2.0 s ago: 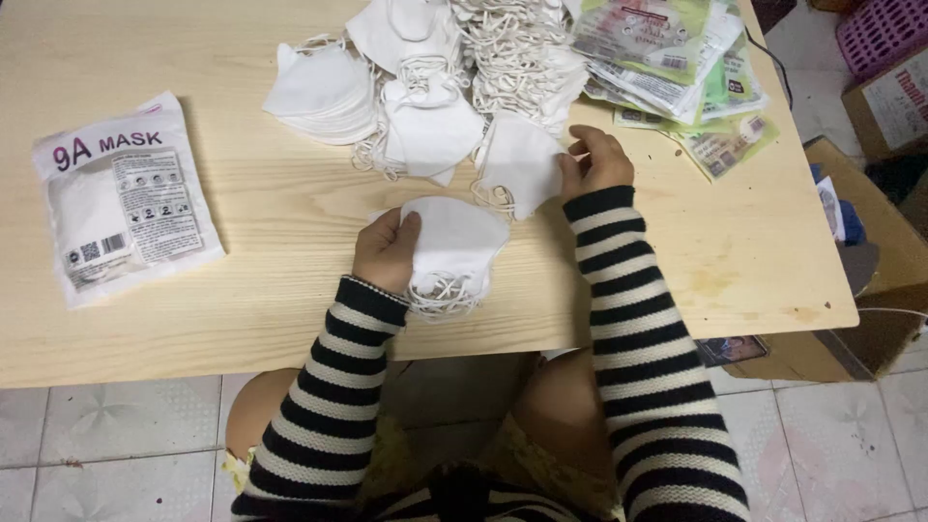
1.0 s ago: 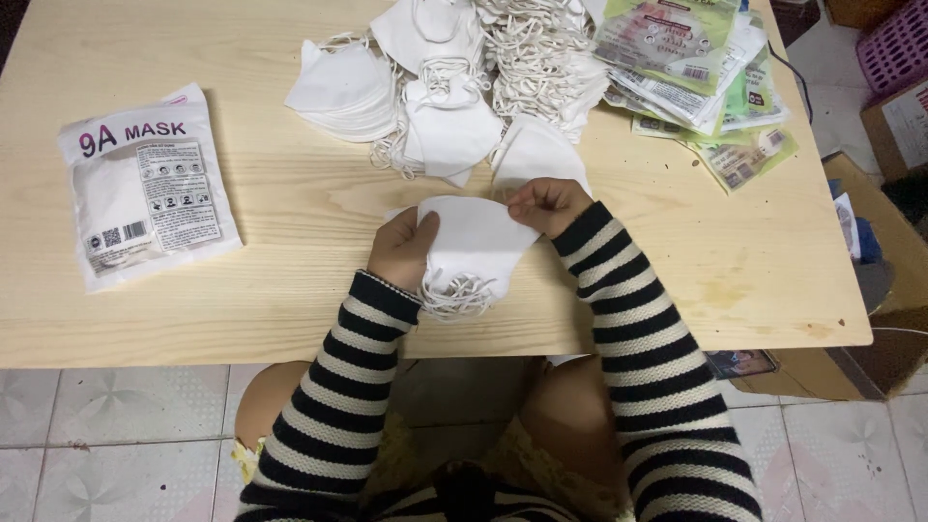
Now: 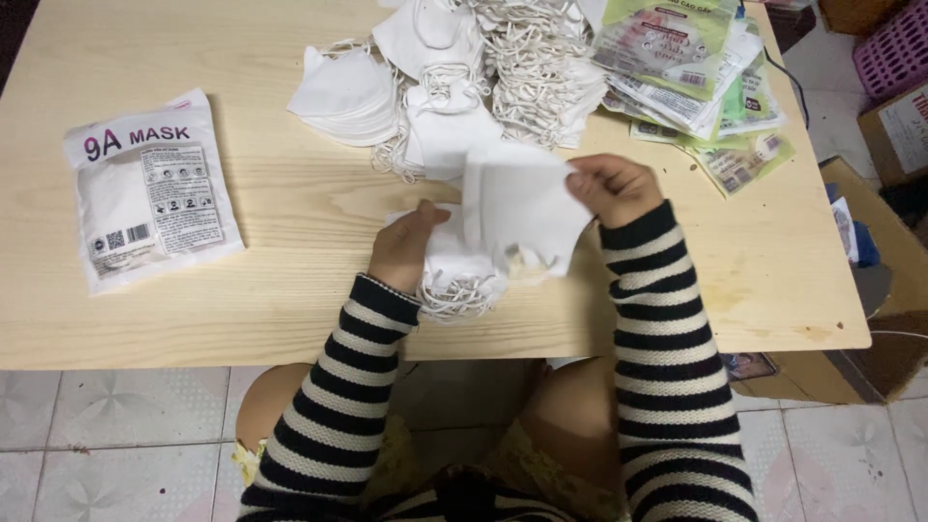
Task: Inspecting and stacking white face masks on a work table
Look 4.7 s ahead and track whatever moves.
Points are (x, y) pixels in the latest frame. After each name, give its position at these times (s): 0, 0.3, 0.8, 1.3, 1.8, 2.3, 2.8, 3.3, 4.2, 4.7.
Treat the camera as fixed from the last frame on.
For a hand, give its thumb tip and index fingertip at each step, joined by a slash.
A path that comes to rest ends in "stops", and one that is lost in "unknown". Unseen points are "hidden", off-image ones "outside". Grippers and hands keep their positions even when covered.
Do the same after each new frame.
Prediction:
stack of white face masks: (457, 264) (459, 280) (462, 278) (469, 261) (516, 247) (557, 160) (544, 160) stops
white face mask: (522, 206) (484, 240) (491, 220) (428, 181) (421, 182) (466, 226) (469, 249) (466, 247) hidden hidden
left hand: (432, 198)/(448, 208) (440, 207)/(448, 209) (428, 204)/(436, 191) (369, 181)/(376, 200) (367, 183)/(373, 175) (422, 202)/(433, 199) (433, 218)/(445, 213) (435, 215)/(448, 211) stops
right hand: (566, 176)/(566, 163) (513, 209)/(513, 200) (536, 186)/(539, 164) (466, 224)/(485, 185) (493, 250)/(497, 192) (535, 174)/(569, 126) (548, 173)/(563, 141) (572, 160)/(574, 153) (509, 197)/(513, 184) (559, 178)/(560, 164)

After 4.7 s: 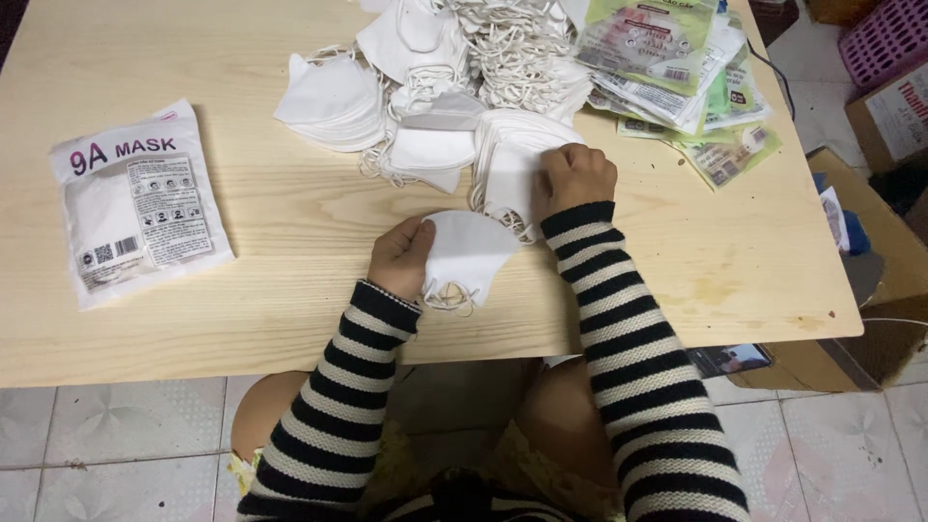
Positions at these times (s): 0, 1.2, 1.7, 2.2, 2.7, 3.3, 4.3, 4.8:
white face mask: hidden hidden (516, 186) (525, 180) (470, 244) (464, 241) (479, 256) (480, 253)
left hand: (429, 217)/(442, 214) (433, 218)/(444, 210) (434, 218)/(444, 212) (425, 216)/(433, 210) (425, 213)/(442, 215) (422, 213)/(435, 215) (442, 240)/(456, 215) (440, 239)/(457, 227)
right hand: (546, 178)/(547, 164) (508, 180)/(518, 166) (541, 175)/(544, 167) (566, 149)/(568, 142) (491, 197)/(488, 195) (493, 189)/(495, 187) (546, 185)/(564, 151) (558, 172)/(562, 159)

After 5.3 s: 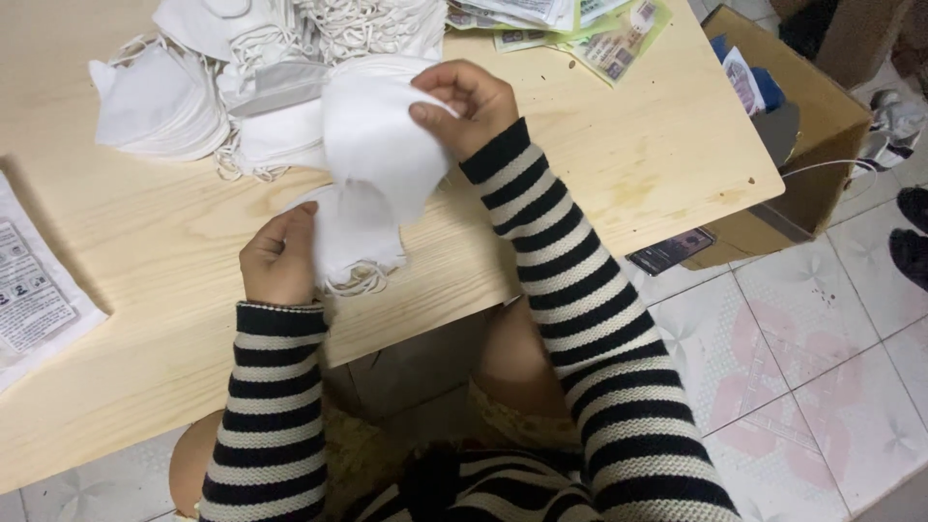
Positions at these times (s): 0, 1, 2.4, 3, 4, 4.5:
small stack of white face masks: (354, 236) (360, 245) (369, 255) (367, 247) stops
white face mask: (384, 142) (363, 233) (374, 247) (373, 237) hidden hidden
left hand: (304, 214)/(316, 210) (297, 205)/(320, 210) (335, 215)/(338, 217) (317, 227)/(318, 198) (318, 211)/(325, 212) (328, 216)/(337, 218)
right hand: (408, 107)/(416, 87) (353, 203)/(347, 174) (350, 206)/(349, 199) (426, 132)/(433, 92) (386, 140)/(382, 126) (272, 57)/(292, 65)

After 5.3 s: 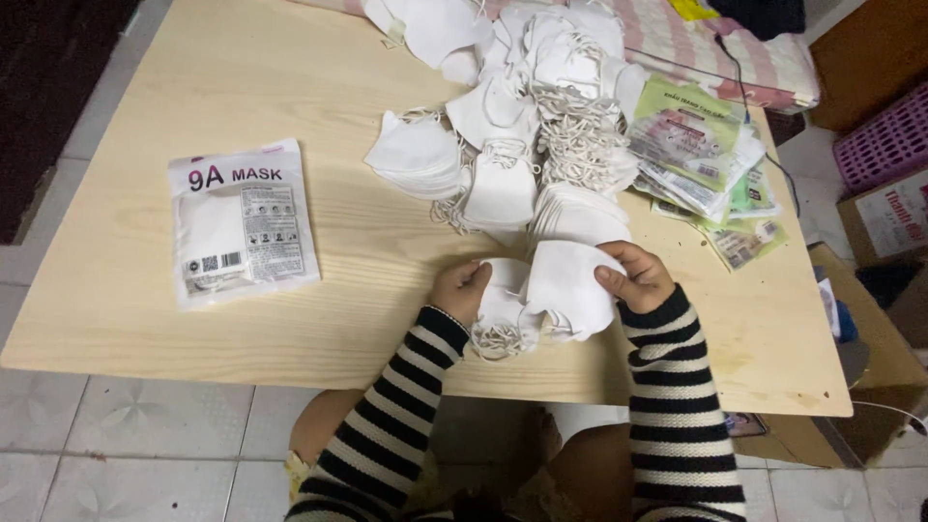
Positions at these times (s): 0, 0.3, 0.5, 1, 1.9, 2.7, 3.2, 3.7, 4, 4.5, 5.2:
small stack of white face masks: (502, 302) (515, 315) (519, 318) (515, 321) (534, 302) (509, 296) (524, 297) (519, 297) (529, 294) (513, 303) (525, 295)
white face mask: (570, 286) (539, 297) (535, 295) (533, 300) (541, 297) hidden hidden hidden hidden hidden hidden
white face mask: hidden hidden hidden hidden (593, 237) (573, 274) (530, 288) (523, 288) (532, 284) hidden hidden
white face mask: hidden hidden hidden hidden hidden hidden hidden (591, 237) (594, 234) (538, 277) (533, 284)
left hand: (490, 265)/(484, 268) (505, 264)/(514, 277) (502, 269)/(510, 268) (495, 277)/(496, 276) (515, 276)/(517, 248) (505, 258)/(509, 261) (503, 264)/(500, 258) (492, 264)/(493, 258) (504, 261)/(512, 254) (487, 256)/(495, 248) (497, 262)/(501, 254)
right hand: (598, 267)/(593, 253) (560, 275)/(553, 261) (555, 270)/(550, 260) (567, 276)/(570, 261) (600, 245)/(629, 218) (604, 258)/(607, 251) (590, 249)/(598, 245) (615, 250)/(646, 228) (631, 239)/(640, 239) (584, 257)/(589, 254) (600, 251)/(627, 233)

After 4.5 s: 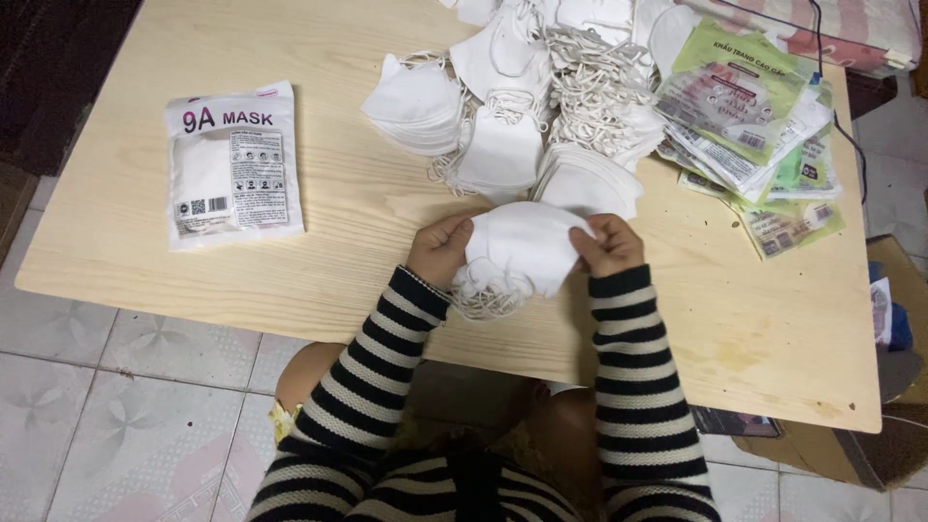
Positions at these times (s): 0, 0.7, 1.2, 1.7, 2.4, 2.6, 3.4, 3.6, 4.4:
white face mask: (523, 246) (517, 254) (509, 255) (505, 257) hidden hidden hidden hidden hidden
white face mask: hidden (588, 201) (599, 205) (575, 233) (511, 255) (507, 255) (507, 256) (511, 256) hidden
white face mask: hidden hidden hidden hidden (590, 194) (590, 194) (591, 201) (583, 211) (511, 254)
right hand: (576, 228)/(583, 226) (599, 224)/(633, 206) (630, 209)/(641, 210) (610, 224)/(610, 221) (548, 237)/(556, 234) (538, 242)/(546, 236) (629, 207)/(639, 207) (625, 217)/(630, 215) (546, 238)/(553, 236)

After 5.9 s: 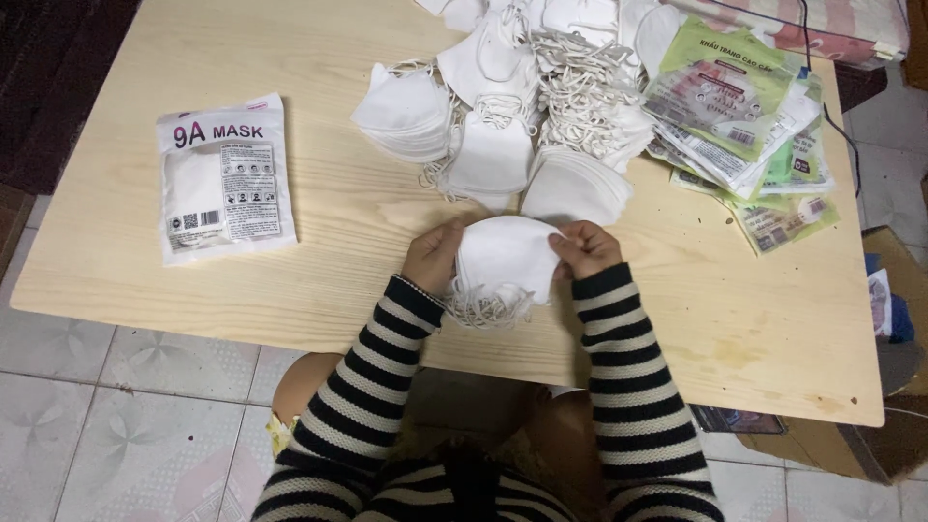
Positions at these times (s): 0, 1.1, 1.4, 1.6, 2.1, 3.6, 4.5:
white face mask: hidden (568, 204) (568, 204) (568, 203) (565, 237) (506, 264) hidden
white face mask: hidden hidden hidden hidden hidden (583, 212) (511, 260)
left hand: (457, 220)/(472, 218) (475, 240)/(474, 220) (474, 242)/(474, 222) (477, 240)/(477, 220) (473, 239)/(476, 220) (474, 248)/(484, 229) (478, 236)/(476, 229)
right hand: (552, 237)/(559, 234) (585, 226)/(605, 212) (579, 225)/(599, 216) (591, 216)/(600, 214) (603, 225)/(615, 216) (626, 212)/(634, 208) (599, 213)/(620, 199)

